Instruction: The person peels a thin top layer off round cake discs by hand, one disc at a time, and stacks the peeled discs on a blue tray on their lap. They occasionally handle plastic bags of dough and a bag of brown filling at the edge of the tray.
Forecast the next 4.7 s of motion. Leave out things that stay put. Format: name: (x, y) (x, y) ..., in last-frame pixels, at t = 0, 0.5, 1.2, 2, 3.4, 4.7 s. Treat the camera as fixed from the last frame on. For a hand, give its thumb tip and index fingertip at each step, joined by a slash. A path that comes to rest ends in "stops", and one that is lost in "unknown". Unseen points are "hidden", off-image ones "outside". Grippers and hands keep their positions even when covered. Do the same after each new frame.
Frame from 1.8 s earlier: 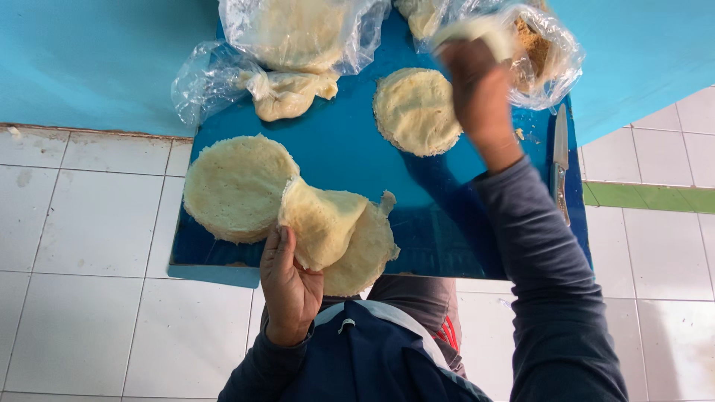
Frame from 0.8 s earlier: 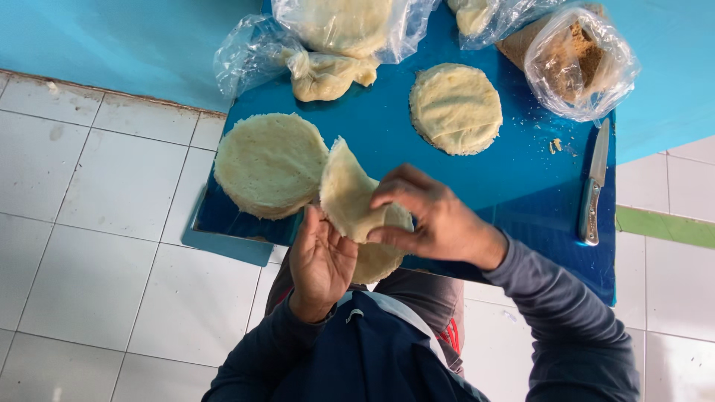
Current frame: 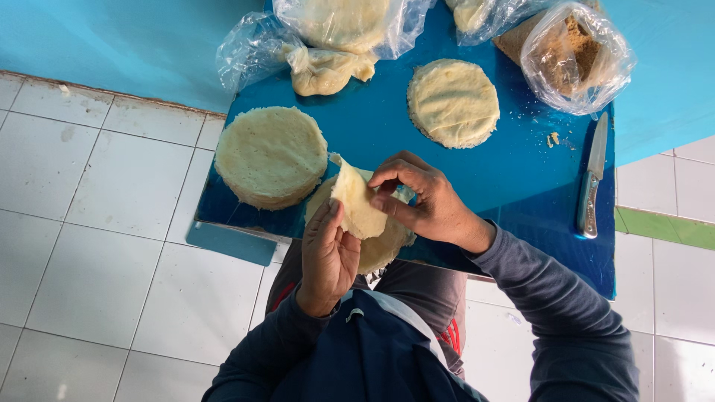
layered round yellowish dough disc: (355, 201) (352, 227) (385, 219) (388, 206) (378, 210) (383, 196)
left hand: (333, 206)/(346, 188) (312, 202)/(342, 182) (360, 209)/(367, 197) (353, 194)/(361, 190) (367, 207)/(364, 198) (404, 239)/(401, 230)
right hand: (374, 204)/(372, 187) (394, 218)/(363, 175) (378, 193)/(374, 178) (384, 198)/(382, 188) (378, 204)/(373, 198) (382, 205)/(380, 177)

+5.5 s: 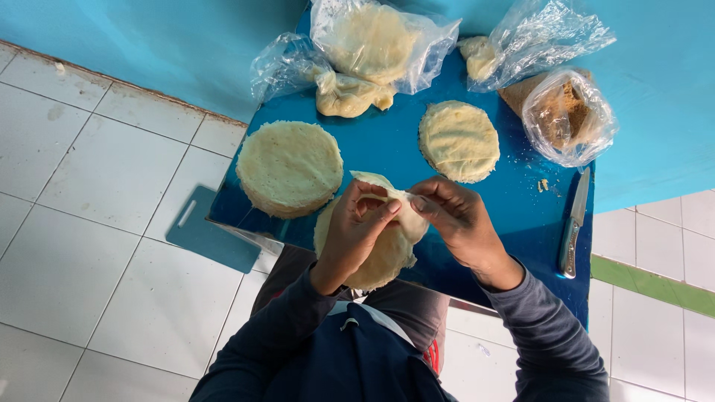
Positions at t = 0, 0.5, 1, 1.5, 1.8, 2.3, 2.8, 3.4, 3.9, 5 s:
thin round pale dough sheet: hidden hidden (395, 212) (408, 202) (406, 226) (397, 225) (417, 232) (503, 96) (460, 138) (459, 142)
layered round yellowish dough disc: (393, 210) (396, 211) (377, 210) (379, 202) (376, 204) (363, 221) (339, 229) (319, 231) (326, 231) (383, 221)
left hand: (393, 205)/(386, 193) (387, 216)/(388, 191) (374, 208)/(375, 206) (373, 218)/(367, 206) (369, 205)/(364, 188) (357, 199)/(355, 202) (300, 200)/(309, 206) (306, 212)/(317, 198) (316, 216)/(325, 200) (366, 219)/(365, 202)
right hand: (418, 205)/(410, 199) (408, 212)/(402, 206) (412, 194)/(406, 193) (416, 179)/(425, 179) (400, 210)/(393, 197) (418, 201)/(406, 200) (454, 205)/(452, 212) (480, 126)/(476, 117) (441, 158)/(435, 144) (385, 242)/(390, 211)

